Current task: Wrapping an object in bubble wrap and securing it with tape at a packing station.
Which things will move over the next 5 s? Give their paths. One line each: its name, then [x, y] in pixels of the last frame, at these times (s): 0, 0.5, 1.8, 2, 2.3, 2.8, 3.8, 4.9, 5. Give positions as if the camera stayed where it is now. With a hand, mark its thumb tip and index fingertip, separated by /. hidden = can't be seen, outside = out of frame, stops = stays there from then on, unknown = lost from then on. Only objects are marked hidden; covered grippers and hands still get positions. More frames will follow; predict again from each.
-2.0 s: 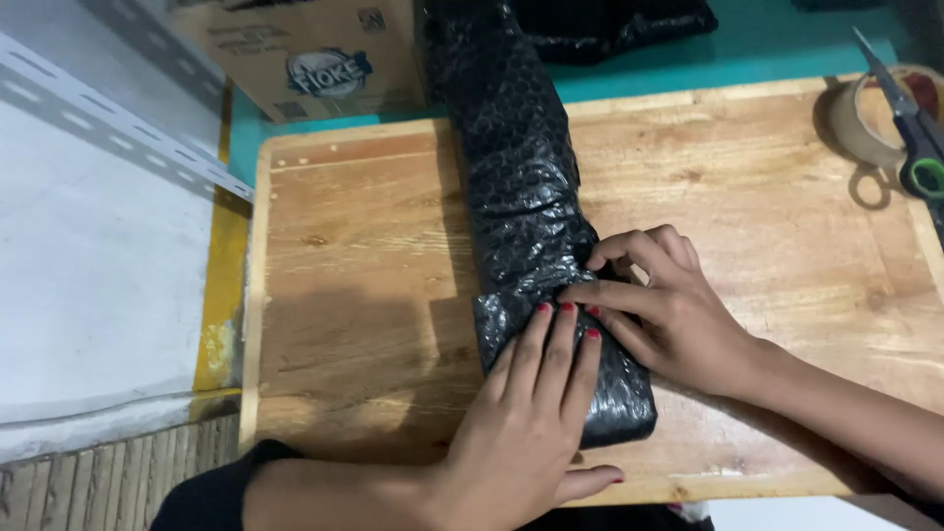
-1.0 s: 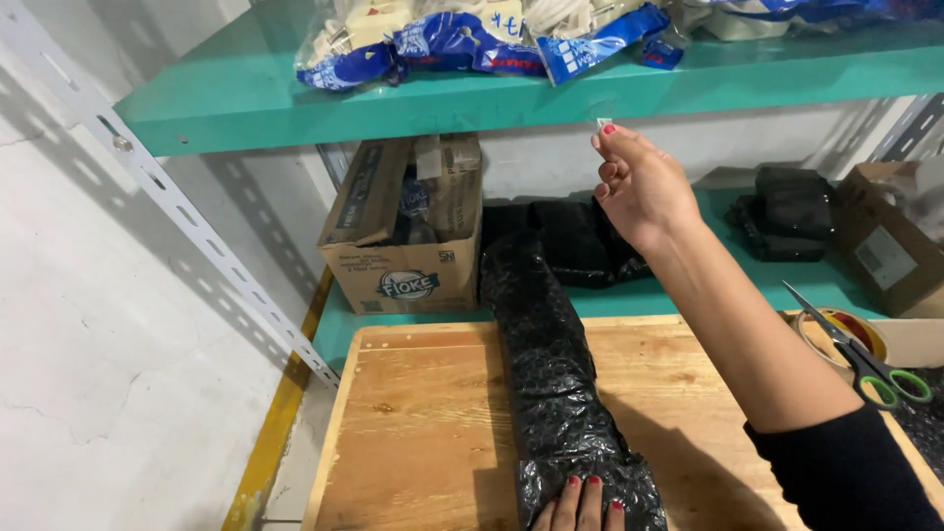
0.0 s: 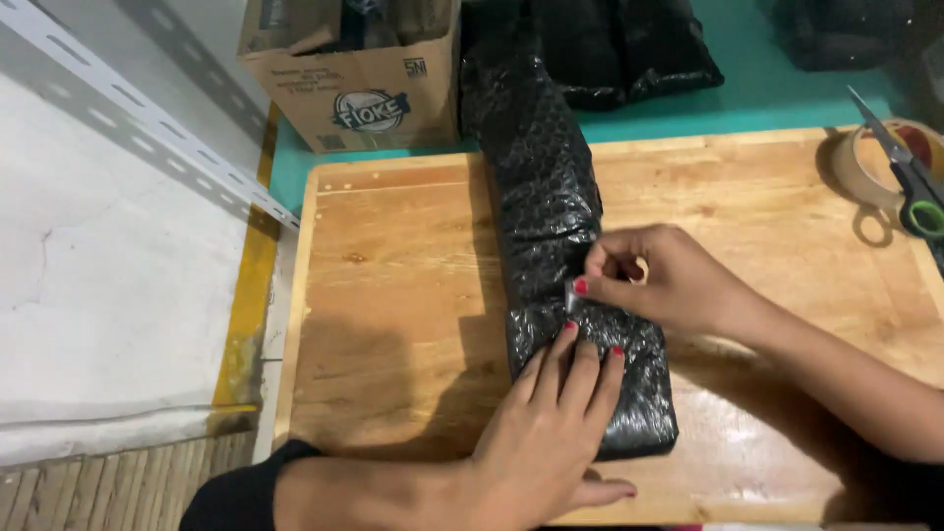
small piece of clear tape: [571, 296] [574, 305] [558, 305] [555, 307] [554, 307] [547, 309] hidden hidden hidden
left hand: [630, 497]/[617, 354] [622, 499]/[620, 353] [627, 507]/[618, 357] [622, 501]/[618, 356] [615, 504]/[614, 360] [614, 506]/[617, 357] [602, 451]/[610, 365] [604, 478]/[611, 363] [607, 486]/[615, 363]
right hand: [578, 287]/[592, 298] [581, 291]/[597, 309] [561, 305]/[587, 304] [559, 308]/[590, 304] [559, 308]/[598, 299] [569, 302]/[608, 262] [617, 429]/[547, 316] [638, 453]/[556, 322] [630, 436]/[579, 290]

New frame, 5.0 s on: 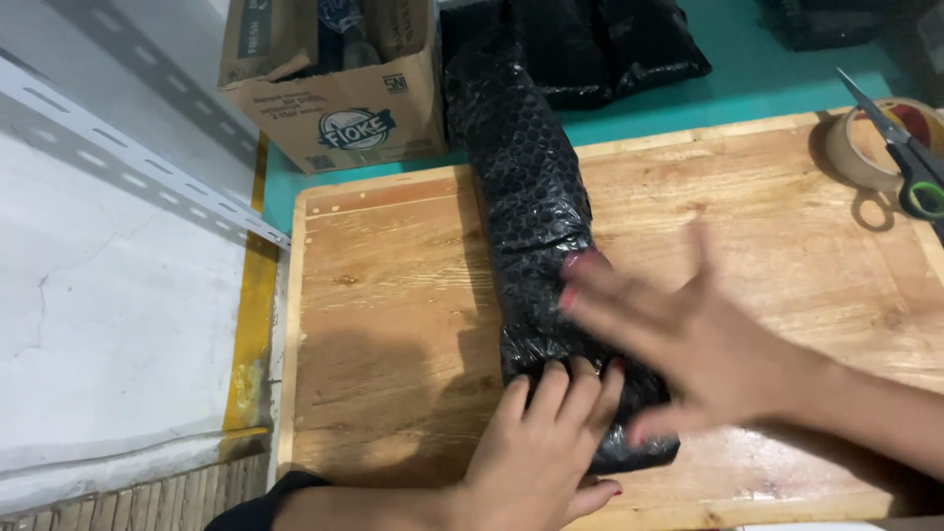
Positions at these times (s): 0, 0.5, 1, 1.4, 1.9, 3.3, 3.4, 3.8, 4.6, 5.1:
black bubble-wrapped package: [540, 258] [554, 257] [574, 268] [575, 277] [574, 279] [583, 356] [588, 349] [600, 375] [600, 364] [593, 360]
left hand: [614, 490]/[612, 365] [587, 379]/[573, 386] [585, 373]/[588, 384] [526, 231]/[470, 208] [501, 101]/[474, 99] [590, 451]/[620, 451] [605, 462]/[633, 456] [516, 491]/[521, 463] [568, 456]/[568, 460] [537, 485]/[524, 457]
right hand: [628, 445]/[567, 297] [705, 398]/[665, 341] [649, 401]/[627, 378] [663, 432]/[654, 411] [652, 427]/[640, 391] [514, 142]/[518, 152] [516, 151]/[505, 160] outside/[583, 507] outside outside

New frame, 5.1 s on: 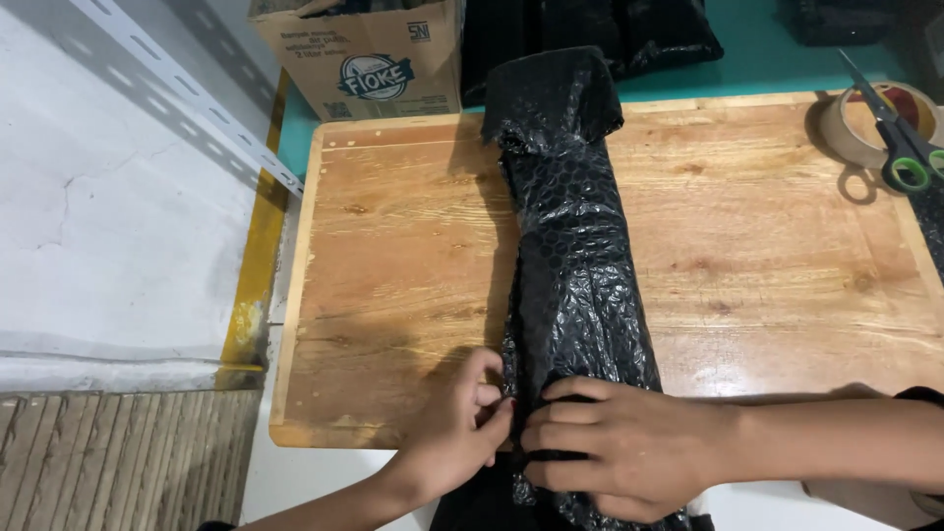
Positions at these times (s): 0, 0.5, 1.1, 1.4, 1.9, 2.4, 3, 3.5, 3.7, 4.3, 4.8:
left hand: [516, 405]/[506, 382] [496, 410]/[495, 386] [523, 469]/[544, 454] [539, 484]/[554, 470] [560, 465]/[547, 479] [486, 386]/[476, 353] [552, 467]/[557, 383] [561, 487]/[607, 407] [564, 455]/[604, 408] [547, 423]/[533, 350] [540, 409]/[590, 345]
right hand: [577, 494]/[525, 483] [550, 435]/[520, 420] [600, 466]/[556, 430] [621, 507]/[598, 494] [624, 448]/[580, 433] [628, 451]/[582, 437] [627, 445]/[582, 428] [657, 459]/[611, 416] [731, 508]/[637, 393] [557, 347]/[545, 340] [642, 383]/[598, 360]

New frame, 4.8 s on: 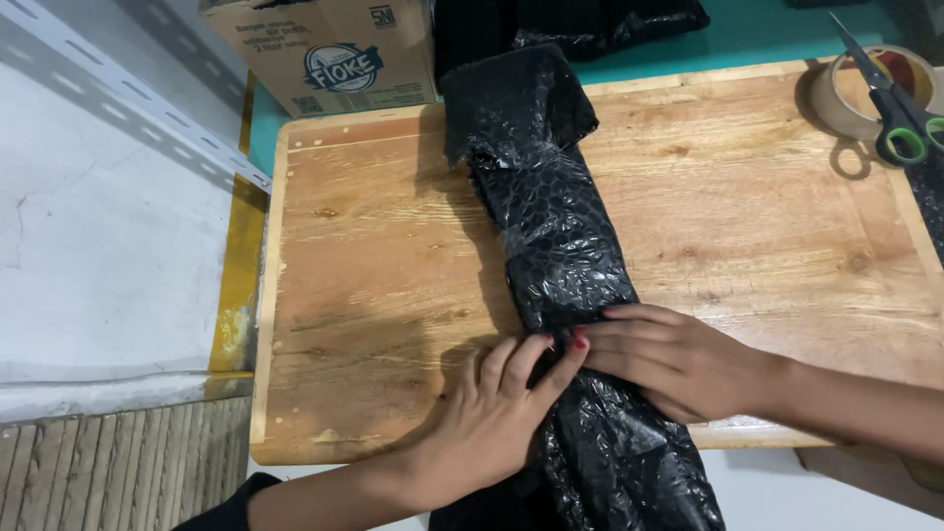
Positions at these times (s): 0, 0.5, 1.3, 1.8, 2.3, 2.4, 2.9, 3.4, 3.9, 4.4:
black bubble-wrapped package: [569, 283] [570, 282] [565, 282] [551, 282] [550, 282] [554, 282] [558, 284] [555, 284] [552, 256] [556, 225]
left hand: [529, 412]/[577, 347] [559, 436]/[580, 432] [520, 432]/[520, 428] [500, 427]/[503, 432] [541, 436]/[531, 443] [546, 431]/[539, 442] [555, 443]/[563, 417] [534, 421]/[540, 428] [554, 407]/[546, 329] [561, 372]/[540, 352]
right hand: [631, 386]/[585, 364] [655, 418]/[576, 393] [558, 419]/[548, 419] [566, 439]/[536, 434] [561, 442]/[539, 419] [576, 446]/[548, 427] [660, 365]/[602, 345] [589, 389]/[534, 373] [584, 370]/[544, 354] [643, 407]/[602, 398]

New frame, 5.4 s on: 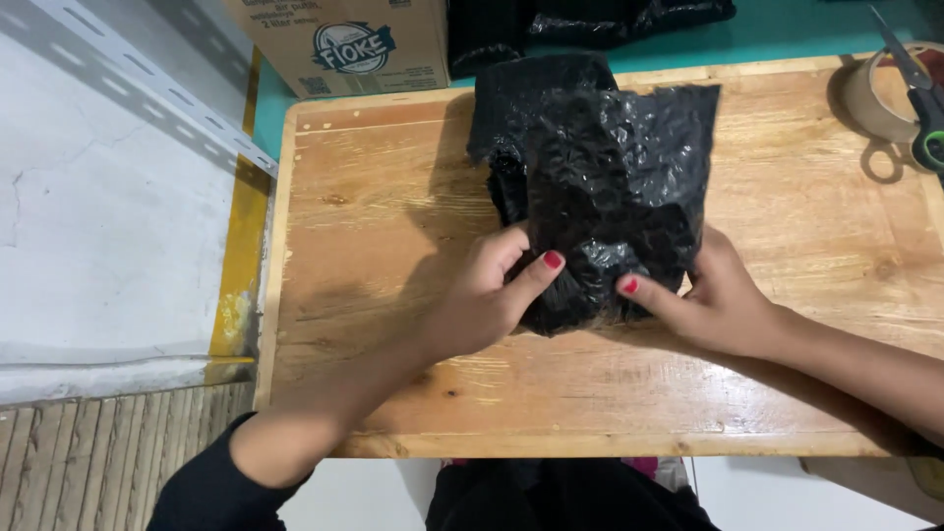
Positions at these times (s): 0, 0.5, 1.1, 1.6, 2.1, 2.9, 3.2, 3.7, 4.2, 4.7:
black bubble-wrapped package: [587, 199] [570, 183] [565, 181] [563, 183] [560, 181] stops
left hand: [552, 260]/[549, 277] [541, 216]/[505, 143] [521, 169]/[504, 109] [513, 161]/[508, 105] [513, 149]/[495, 128] [505, 167]/[485, 182] [485, 148]/[483, 139] [514, 181]/[550, 157] [521, 156]/[528, 164] [525, 149]/[548, 154]
right hand: [619, 287]/[618, 251] [614, 210]/[645, 118] [610, 200]/[597, 147] [613, 201]/[604, 148] [623, 217]/[564, 153] [617, 216]/[555, 155] [624, 221]/[538, 149] [616, 230]/[536, 160] [618, 187]/[579, 163] [542, 310]/[504, 275]

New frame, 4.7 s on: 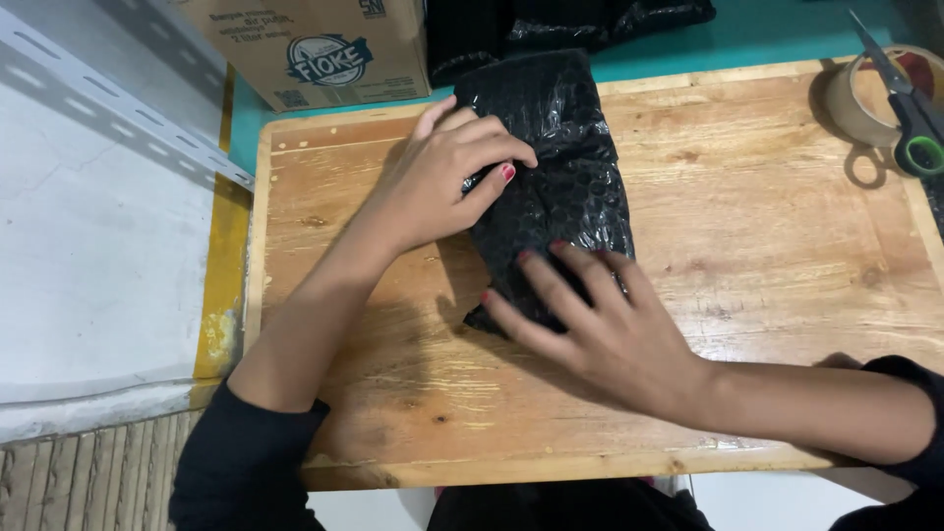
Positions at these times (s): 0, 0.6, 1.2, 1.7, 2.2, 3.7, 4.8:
black bubble-wrapped package: [546, 192] [557, 213] [561, 223] [548, 221] [554, 216] [551, 229] [557, 225]
left hand: [509, 164]/[532, 168] [546, 222]/[524, 224] [542, 230]/[522, 241] [519, 254]/[563, 166] [545, 269]/[531, 112] [573, 264]/[566, 162] [568, 261]/[565, 162]
right hand: [532, 330]/[490, 297] [671, 289]/[625, 266] [691, 272]/[663, 230] [643, 224]/[593, 179] [640, 218]/[616, 166] [570, 301]/[551, 216] [675, 271]/[662, 254]

